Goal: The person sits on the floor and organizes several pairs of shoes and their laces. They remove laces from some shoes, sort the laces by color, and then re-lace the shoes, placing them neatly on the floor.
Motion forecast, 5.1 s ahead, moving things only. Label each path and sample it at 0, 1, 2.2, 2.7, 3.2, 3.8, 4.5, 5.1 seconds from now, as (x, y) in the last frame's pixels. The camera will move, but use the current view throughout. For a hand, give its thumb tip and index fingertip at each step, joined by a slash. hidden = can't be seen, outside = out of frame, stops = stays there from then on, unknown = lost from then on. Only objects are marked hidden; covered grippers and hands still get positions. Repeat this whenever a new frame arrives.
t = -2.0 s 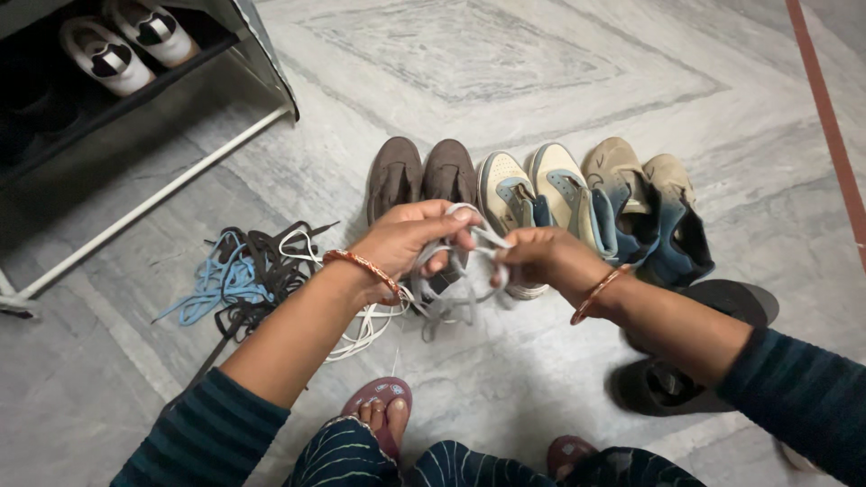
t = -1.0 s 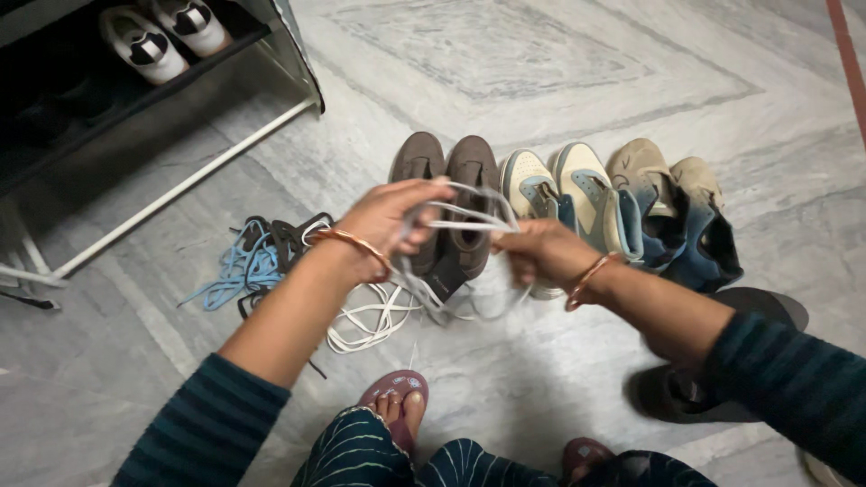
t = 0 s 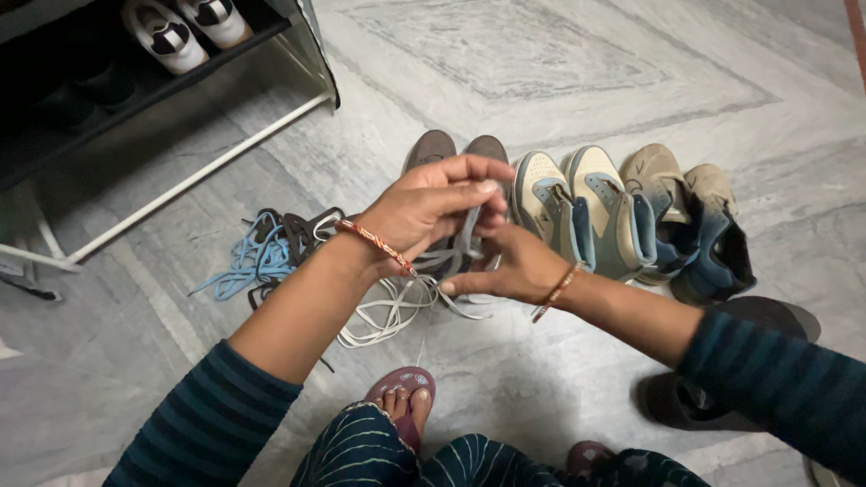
light grey shoelaces: (463, 243) (237, 252) (137, 349) stops
dark brown shoelaces: (298, 235) (298, 235) (298, 235) (298, 235) (298, 254) (300, 255) (305, 205) (450, 146)
left hand: (480, 187)/(502, 178) (274, 242)/(272, 266) (251, 300)/(239, 286) (288, 298)/(295, 286) (232, 261)/(237, 269) (271, 310)/(258, 334) (329, 274)/(305, 234) (395, 266)/(374, 225)
right hand: (454, 291)/(457, 249) (321, 190)/(315, 191) (349, 260)/(348, 254) (385, 294)/(374, 273) (345, 269)/(330, 252) (345, 263)/(325, 259) (325, 157)/(318, 147) (446, 36)/(446, 22)

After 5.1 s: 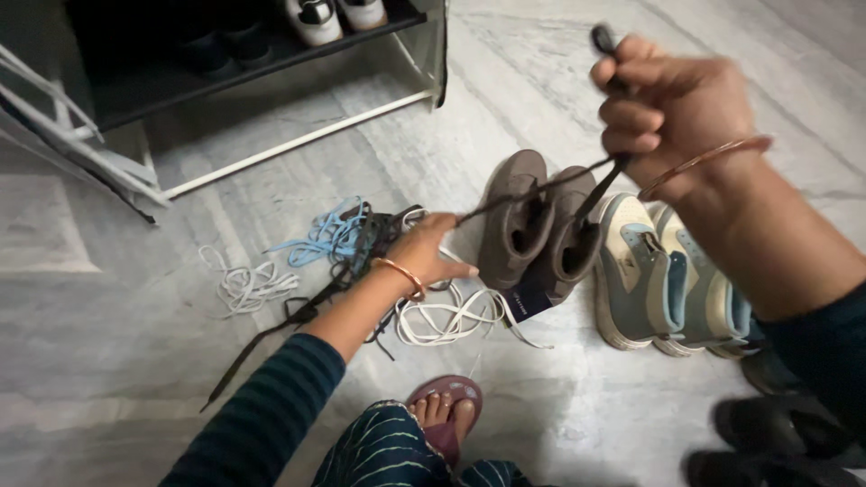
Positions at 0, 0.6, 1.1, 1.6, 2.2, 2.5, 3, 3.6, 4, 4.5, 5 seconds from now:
dark brown shoelaces: (595, 169) (489, 205) (518, 190) (606, 165) (531, 183) (536, 154) (570, 166) (555, 158) (545, 123) (514, 99) (569, 188)
left hand: (471, 267)/(460, 222) (496, 168)/(508, 185) (441, 190)/(442, 191) (405, 270)/(416, 245) (548, 182)/(543, 160) (538, 222)/(533, 190) (435, 196)/(437, 205) (586, 144)/(597, 159) (451, 135)/(449, 146) (300, 76)/(280, 136) (538, 233)/(501, 120)
right hand: (627, 66)/(634, 52) (509, 230)/(501, 194) (546, 157)/(521, 175) (602, 112)/(575, 131) (504, 215)/(497, 190) (552, 127)/(534, 146) (658, 107)/(640, 121) (547, 184)/(534, 192) (675, 113)/(652, 129) (709, 106)/(692, 118) (576, 162)/(564, 167)

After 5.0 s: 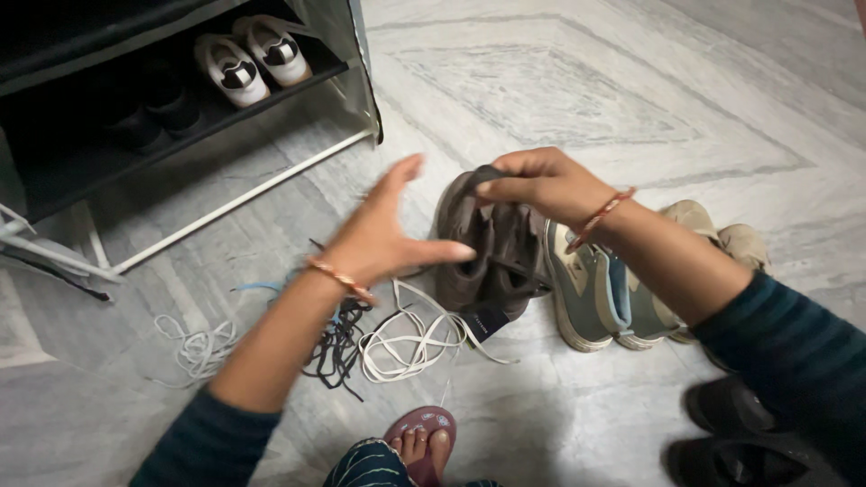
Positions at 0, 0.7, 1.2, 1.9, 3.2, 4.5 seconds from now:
dark brown shoelaces: (490, 210) (481, 156) (487, 190) (474, 177) (494, 188) (534, 188)
brown high-top boot: (461, 246) (461, 246) (461, 246) (461, 246) (461, 246) (461, 163)
brown high-top boot: (514, 254) (514, 254) (514, 254) (514, 254) (514, 254) (515, 168)
left hand: (462, 257)/(416, 157) (404, 152)/(414, 188) (490, 135)/(527, 156) (446, 223)/(402, 177) (464, 179)/(485, 181) (433, 195)/(420, 195)
right hand: (487, 188)/(478, 193) (580, 158)/(571, 179) (443, 276)/(436, 256) (510, 178)/(498, 193) (496, 257)/(521, 151) (521, 207)/(523, 235)

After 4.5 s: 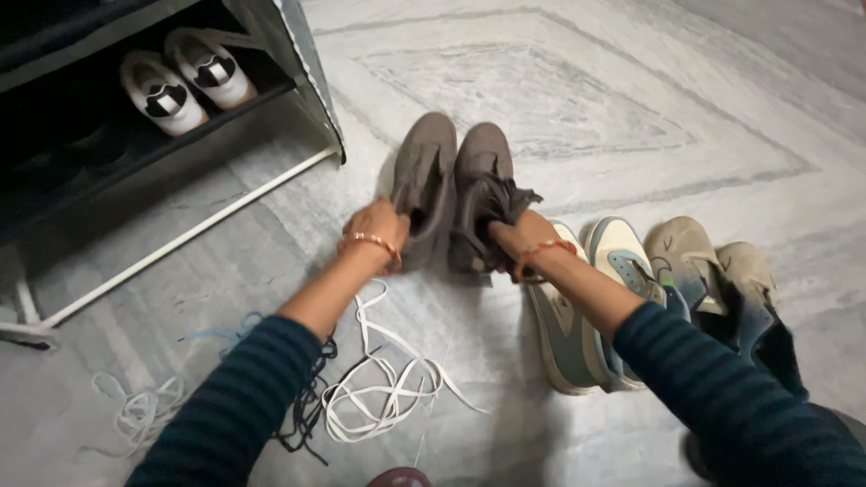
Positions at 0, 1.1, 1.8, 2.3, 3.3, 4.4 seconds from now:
dark brown shoelaces: (506, 206) (459, 215) (562, 125) (544, 119) (510, 171) (510, 171)
blue shoelaces: (237, 333) (237, 333) (237, 333) (237, 333) (237, 333) (240, 398)
brown high-top boot: (422, 187) (406, 149) (388, 143) stops
brown high-top boot: (480, 193) (453, 179) (437, 180) (440, 179) (423, 188) (423, 188)
left hand: (398, 219)/(385, 217) (432, 222)/(429, 167) (411, 204)/(390, 185) (414, 203)/(391, 184) (417, 216)/(399, 177) (283, 433)/(267, 397)
right hand: (494, 226)/(499, 254) (461, 233)/(462, 236) (560, 124)/(559, 123) (534, 121)/(542, 117) (552, 233)/(553, 221) (426, 411)/(416, 380)

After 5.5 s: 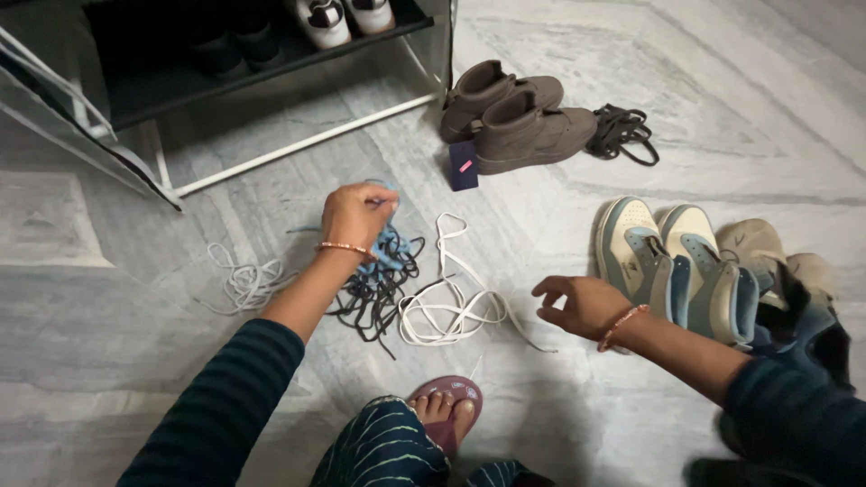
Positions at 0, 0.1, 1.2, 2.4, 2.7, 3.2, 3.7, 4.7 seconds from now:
blue shoelaces: (384, 241) (395, 242) (532, 200) (460, 147) (455, 182) (490, 246) (474, 141) (692, 149)
left hand: (395, 206)/(392, 196) (414, 192)/(417, 182) (461, 237)/(451, 236) (422, 12)/(424, 44) (429, 111)/(417, 128) (485, 255)/(469, 239) (491, 110)/(485, 133) (617, 292)/(614, 204)
right hand: (541, 313)/(537, 293) (525, 295)/(522, 272) (635, 158)/(614, 167) (522, 254)/(514, 256) (545, 198)/(536, 218) (614, 114)/(600, 138) (539, 191)/(546, 163) (703, 180)/(681, 181)

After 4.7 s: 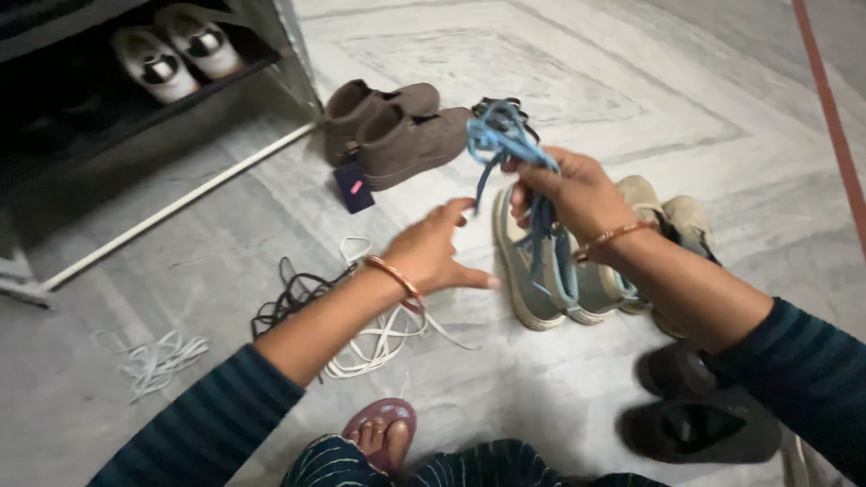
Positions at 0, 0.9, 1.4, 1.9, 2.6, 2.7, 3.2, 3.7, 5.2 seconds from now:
blue shoelaces: (506, 142) (568, 212) (541, 231) (532, 215) (534, 214) (535, 213) (575, 154) (845, 121) outside
cream and blue high-top sneaker: (532, 264) (532, 264) (532, 264) (532, 264) (541, 255) (540, 256) (571, 227) (795, 270) outside
cream and blue high-top sneaker: (590, 277) (590, 277) (590, 277) (590, 277) (597, 233) (597, 233) (623, 248) outside outside
left hand: (490, 286)/(470, 204) (588, 256)/(581, 205) (542, 224)/(539, 218) (528, 210)/(526, 201) (532, 216)/(531, 206) (533, 216)/(533, 205) (578, 161)/(578, 148) (854, 134)/(853, 124) outside
right hand: (522, 167)/(507, 172) (591, 247)/(580, 221) (585, 268)/(617, 272) (563, 273)/(619, 235) (568, 273)/(580, 260) (573, 273)/(582, 257) (637, 217)/(634, 214) outside (794, 222)/(780, 224)

